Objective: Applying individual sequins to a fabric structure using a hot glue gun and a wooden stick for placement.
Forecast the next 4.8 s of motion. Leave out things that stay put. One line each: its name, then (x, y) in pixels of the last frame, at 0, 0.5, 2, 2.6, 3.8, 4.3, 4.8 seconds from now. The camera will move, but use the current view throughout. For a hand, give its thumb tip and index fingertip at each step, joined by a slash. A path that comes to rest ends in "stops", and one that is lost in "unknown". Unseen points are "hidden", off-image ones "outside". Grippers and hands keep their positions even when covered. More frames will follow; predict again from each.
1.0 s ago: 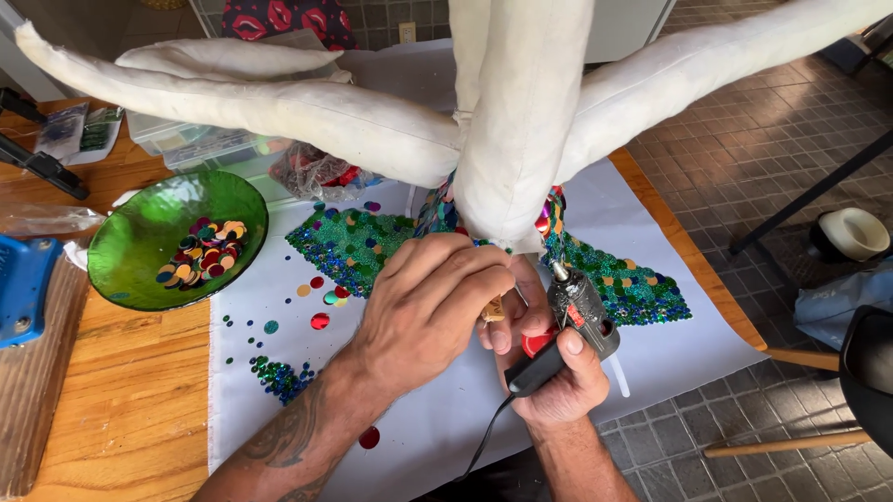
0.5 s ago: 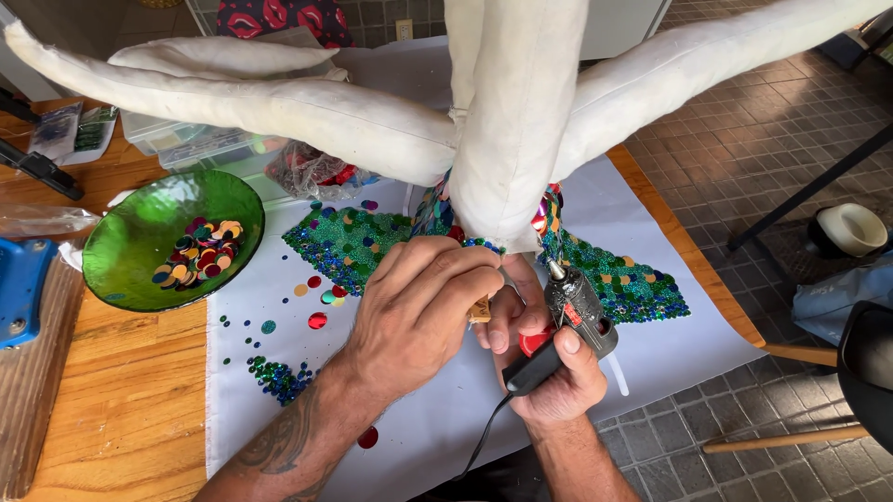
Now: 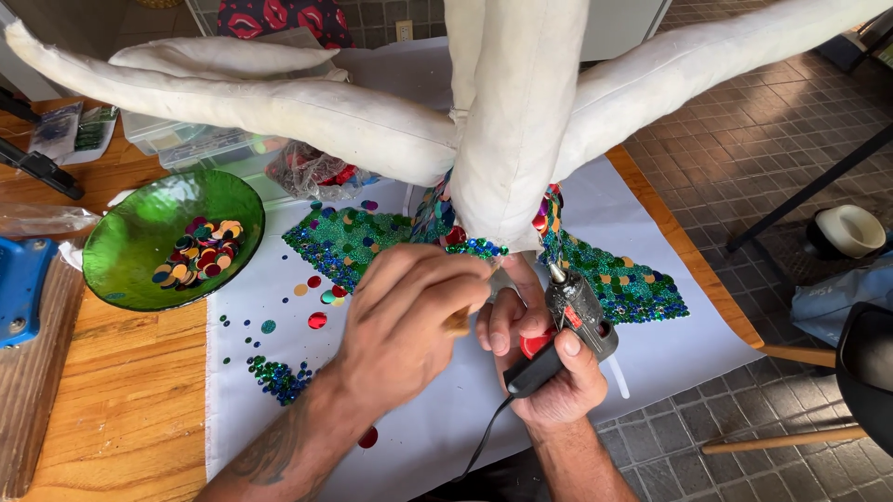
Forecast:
black hot glue gun: (576, 318) (525, 406) (578, 275) (569, 267) (643, 393) (496, 369) (493, 367)
thin wooden stick: (456, 321) (311, 364) (482, 307) (483, 308) (478, 340) (270, 367) (274, 379)
left hand: (446, 284)/(475, 294) (313, 370)/(317, 361) (472, 308)/(485, 301) (474, 307)/(480, 308) (470, 342)/(481, 329) (272, 369)/(284, 364) (281, 379)/(290, 374)
right hand: (561, 340)/(525, 349) (500, 421)/(497, 400) (570, 279)/(550, 311) (561, 266)/(553, 315) (601, 407)/(590, 362) (473, 389)/(468, 392) (470, 387)/(464, 388)

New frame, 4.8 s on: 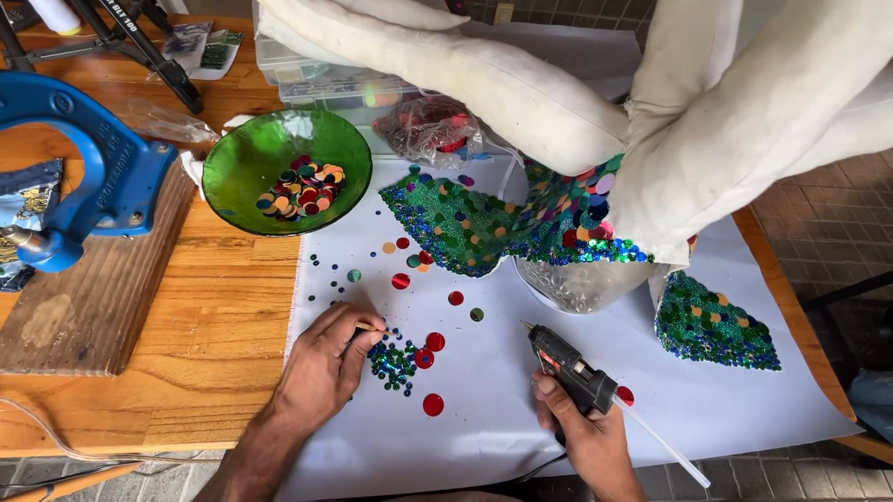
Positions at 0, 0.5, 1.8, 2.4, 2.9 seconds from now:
black hot glue gun: (571, 371) (687, 390) (757, 343) stops
thin wooden stick: (367, 328) (412, 317) (657, 268) (661, 295) (652, 292)
left hand: (375, 329)/(381, 327) (409, 318)/(417, 315) (656, 248)/(665, 262) (646, 252)/(669, 280) (636, 251)/(670, 274)
right hand: (544, 384)/(534, 384) (636, 403)/(635, 382) (694, 365)/(698, 345) stops

